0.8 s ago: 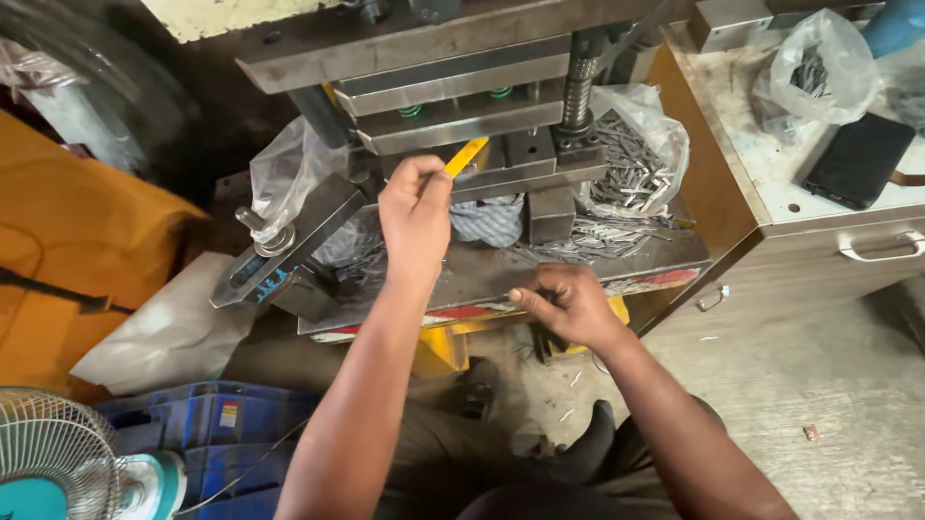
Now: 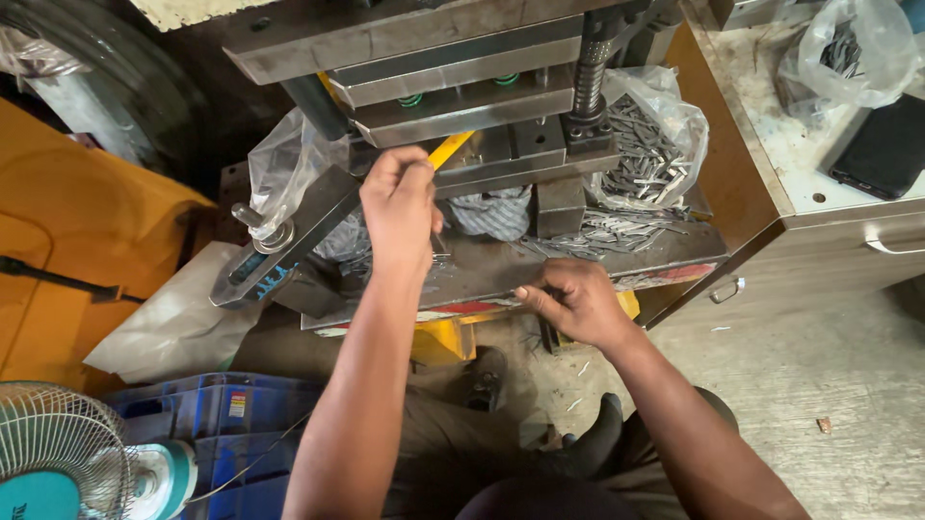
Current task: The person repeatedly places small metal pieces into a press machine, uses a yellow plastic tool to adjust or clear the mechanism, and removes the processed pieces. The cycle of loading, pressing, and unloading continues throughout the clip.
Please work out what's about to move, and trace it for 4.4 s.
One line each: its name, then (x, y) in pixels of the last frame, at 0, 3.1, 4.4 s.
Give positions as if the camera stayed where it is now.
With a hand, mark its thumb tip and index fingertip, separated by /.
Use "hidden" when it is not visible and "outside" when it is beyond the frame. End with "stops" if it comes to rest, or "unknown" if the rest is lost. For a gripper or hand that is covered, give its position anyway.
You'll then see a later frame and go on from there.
flat yellow plastic tool: (447, 150) (395, 391) (388, 407)
left hand: (425, 164)/(427, 159) (377, 367)/(379, 356) (369, 423)/(369, 412)
right hand: (519, 294)/(548, 297) (466, 189)/(494, 140) (537, 161)/(540, 152)

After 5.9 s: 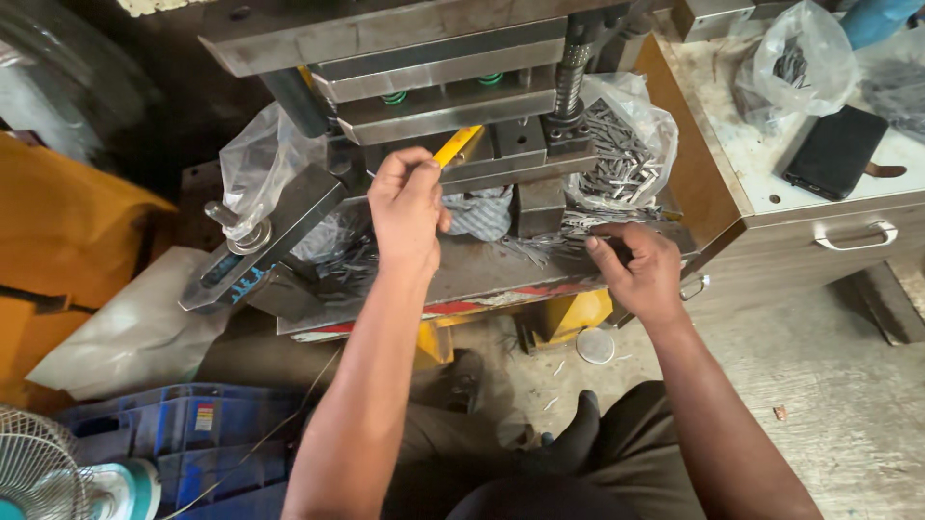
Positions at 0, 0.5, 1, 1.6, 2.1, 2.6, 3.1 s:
flat yellow plastic tool: (452, 147) (637, 335) (371, 237) (88, 133) (151, 143) (154, 155) (154, 191)
left hand: (433, 166)/(434, 163) (569, 406)/(564, 386) (501, 478)/(494, 476) (114, 176)/(110, 186) (162, 180)/(158, 190) (163, 179)/(157, 184) (162, 165)/(152, 170)
right hand: (590, 240)/(600, 232) (595, 239)/(603, 228) (483, 193)/(490, 125) (461, 186)/(485, 106) (502, 175)/(497, 126) (520, 140)/(522, 136) (511, 149)/(514, 128)

